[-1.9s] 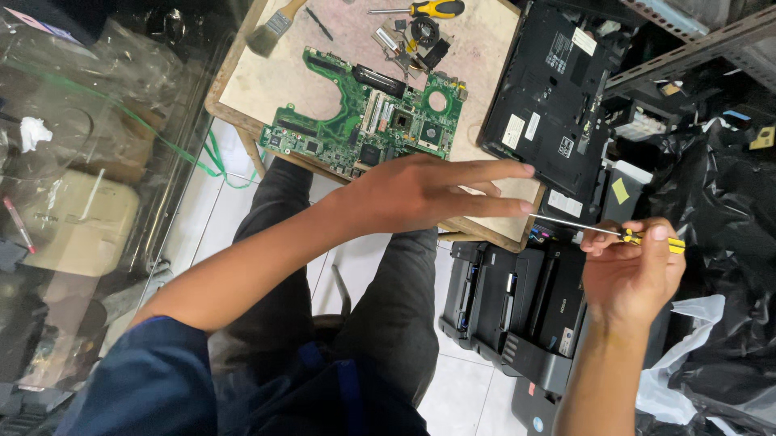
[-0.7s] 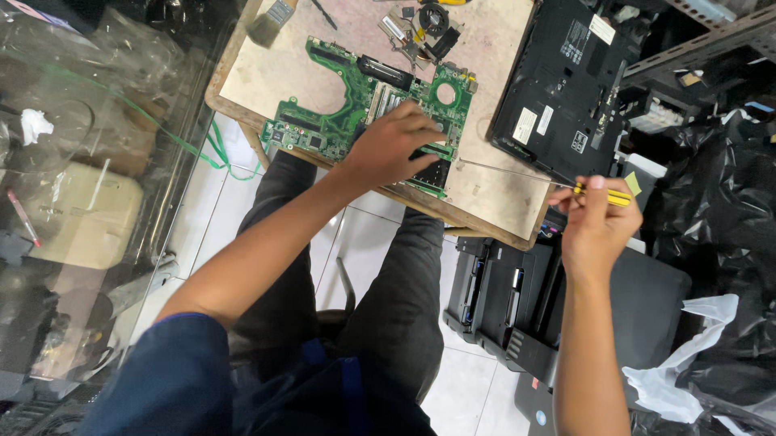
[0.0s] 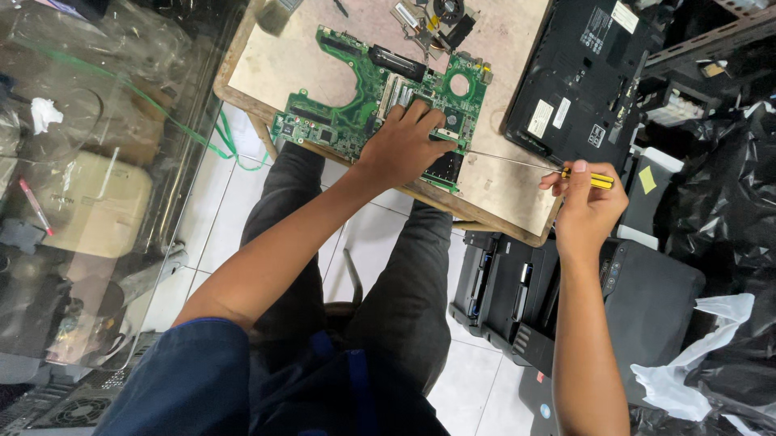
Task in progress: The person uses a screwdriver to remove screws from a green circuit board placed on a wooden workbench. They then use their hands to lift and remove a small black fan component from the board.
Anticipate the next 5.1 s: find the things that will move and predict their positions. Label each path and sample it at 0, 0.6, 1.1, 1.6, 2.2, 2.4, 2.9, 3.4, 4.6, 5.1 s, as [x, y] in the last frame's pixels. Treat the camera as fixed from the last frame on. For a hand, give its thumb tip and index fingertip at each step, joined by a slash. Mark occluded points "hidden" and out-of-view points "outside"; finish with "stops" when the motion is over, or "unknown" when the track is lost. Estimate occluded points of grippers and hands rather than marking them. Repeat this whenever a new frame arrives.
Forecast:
long thin yellow-handled screwdriver: [550, 170] [548, 170] [545, 170] [546, 170] [544, 170] [544, 170] [556, 170] [555, 170] [550, 170] [536, 193]
left hand: [443, 151]/[445, 144] [444, 149]/[448, 144] [443, 151]/[447, 145] [444, 150]/[447, 145] [444, 151]/[453, 149] [443, 148]/[451, 144] [457, 160]/[462, 135] [458, 151]/[456, 146] [458, 163]/[448, 155] [455, 172]/[444, 162]
right hand: [581, 160]/[568, 166] [576, 160]/[562, 167] [575, 161]/[562, 167] [575, 160]/[562, 167] [572, 160]/[560, 167] [573, 159]/[560, 166] [592, 161]/[577, 175] [588, 161]/[574, 174] [576, 155]/[561, 166] [573, 190]/[553, 193]

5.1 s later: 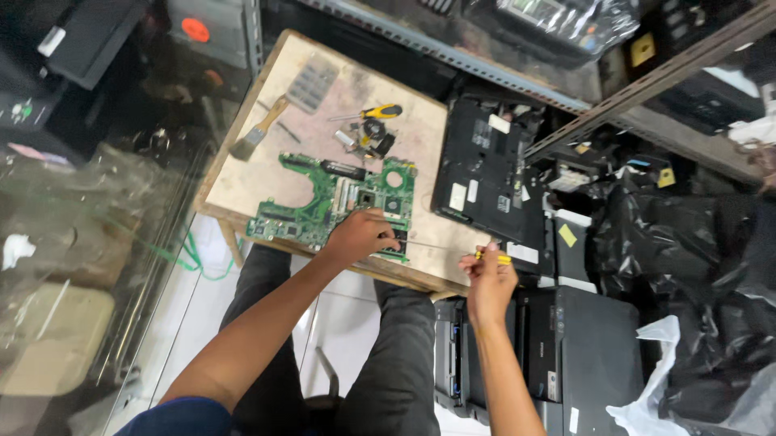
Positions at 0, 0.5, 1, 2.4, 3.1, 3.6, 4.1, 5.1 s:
long thin yellow-handled screwdriver: [467, 252] [466, 247] [466, 238] [464, 228] stops
left hand: [400, 245]/[391, 239] [399, 246]/[392, 245] [397, 244]/[392, 242] [400, 238]/[396, 224] stops
right hand: [493, 245]/[479, 250] [483, 247]/[482, 247] [477, 235]/[474, 237] [481, 218]/[478, 223] stops

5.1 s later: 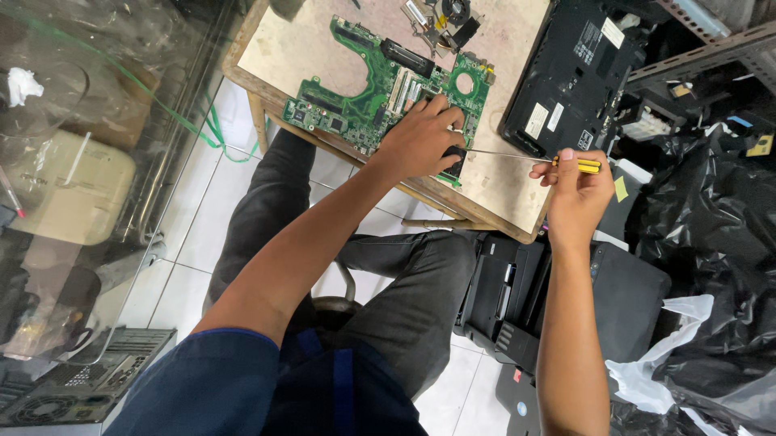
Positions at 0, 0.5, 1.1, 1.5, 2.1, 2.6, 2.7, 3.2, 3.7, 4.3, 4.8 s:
long thin yellow-handled screwdriver: [543, 160] [542, 158] [549, 161] [545, 163] [551, 174] [549, 169] stops
right hand: [569, 149]/[561, 156] [569, 147]/[563, 154] [576, 149]/[574, 163] [568, 152]/[565, 165] [580, 165]/[571, 170] [576, 163]/[568, 166] [577, 161]/[567, 166] [579, 162]/[569, 167] [576, 163]/[567, 166] [565, 167]/[559, 165] [566, 163]/[558, 165]

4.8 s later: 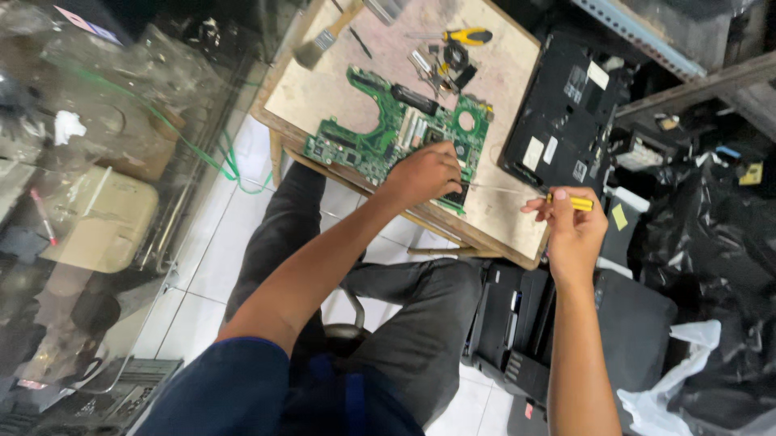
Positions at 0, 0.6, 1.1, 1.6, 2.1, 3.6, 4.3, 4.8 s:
long thin yellow-handled screwdriver: [541, 195] [544, 188] [542, 188] [542, 188] [540, 188] [530, 181] [518, 161] [517, 158]
left hand: [464, 191]/[458, 186] [461, 187]/[460, 175] [461, 184]/[458, 177] [460, 183]/[458, 176] [460, 183]/[456, 177] [459, 181]/[457, 175] [461, 178]/[458, 173] [466, 178]/[467, 168]
right hand: [560, 190]/[553, 191] [565, 181]/[559, 183] [564, 179]/[558, 182] [563, 180]/[557, 182] [560, 181]/[559, 188] [540, 173]/[543, 180] [524, 151]/[537, 145] [531, 138]/[542, 149]

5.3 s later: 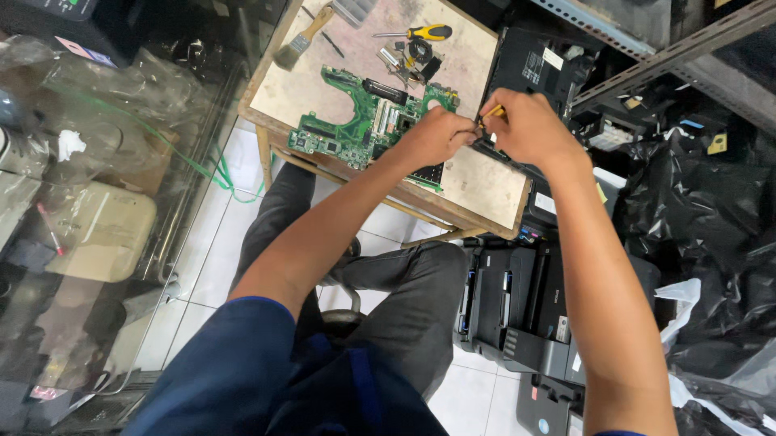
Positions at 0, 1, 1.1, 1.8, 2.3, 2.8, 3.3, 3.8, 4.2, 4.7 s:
long thin yellow-handled screwdriver: [485, 116] [490, 132] [489, 134] [482, 120] [483, 113] [488, 131] [494, 134] [483, 129] [469, 132] [483, 127]
left hand: [474, 138]/[470, 143] [478, 147]/[473, 153] [476, 152]/[468, 154] [459, 144]/[441, 147] [472, 137]/[456, 146] [472, 145]/[473, 150] [476, 147]/[474, 153] [476, 143]/[480, 143] [473, 143]/[475, 143] [474, 147]/[487, 139]
right hand: [492, 120]/[490, 119] [496, 119]/[494, 120] [497, 112]/[498, 118] [477, 109]/[496, 119] [480, 103]/[497, 116] [504, 133]/[504, 125] [497, 135]/[501, 119] [480, 134]/[490, 117] [464, 137]/[466, 122] [494, 127]/[490, 121]

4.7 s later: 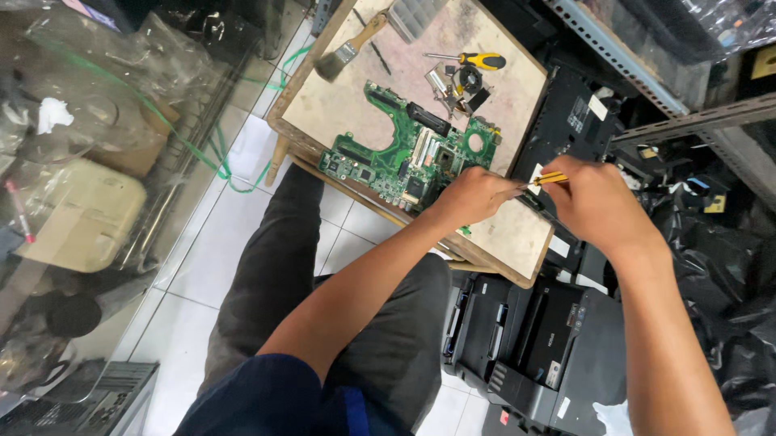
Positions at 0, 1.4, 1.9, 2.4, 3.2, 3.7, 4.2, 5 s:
long thin yellow-handled screwdriver: [536, 182] [568, 204] [496, 198] [506, 199] [503, 193] [502, 188] hidden hidden
black cooling fan with heatsink: [467, 85] [467, 85] [468, 88] [469, 86] [500, 101] [497, 125] [474, 133] [471, 124]
left hand: [515, 193]/[530, 187] [468, 128]/[482, 115] [445, 110]/[463, 84] [440, 89]/[459, 88] [489, 112]/[488, 116] [490, 138]/[488, 137] [471, 169]/[483, 147] [439, 156]/[440, 121]
right hand: [549, 185]/[545, 177] [581, 204]/[575, 186] [493, 206]/[497, 195] [507, 211]/[509, 200] [498, 209]/[510, 199] [505, 192]/[508, 183] [473, 147]/[482, 142] [491, 138]/[495, 132]

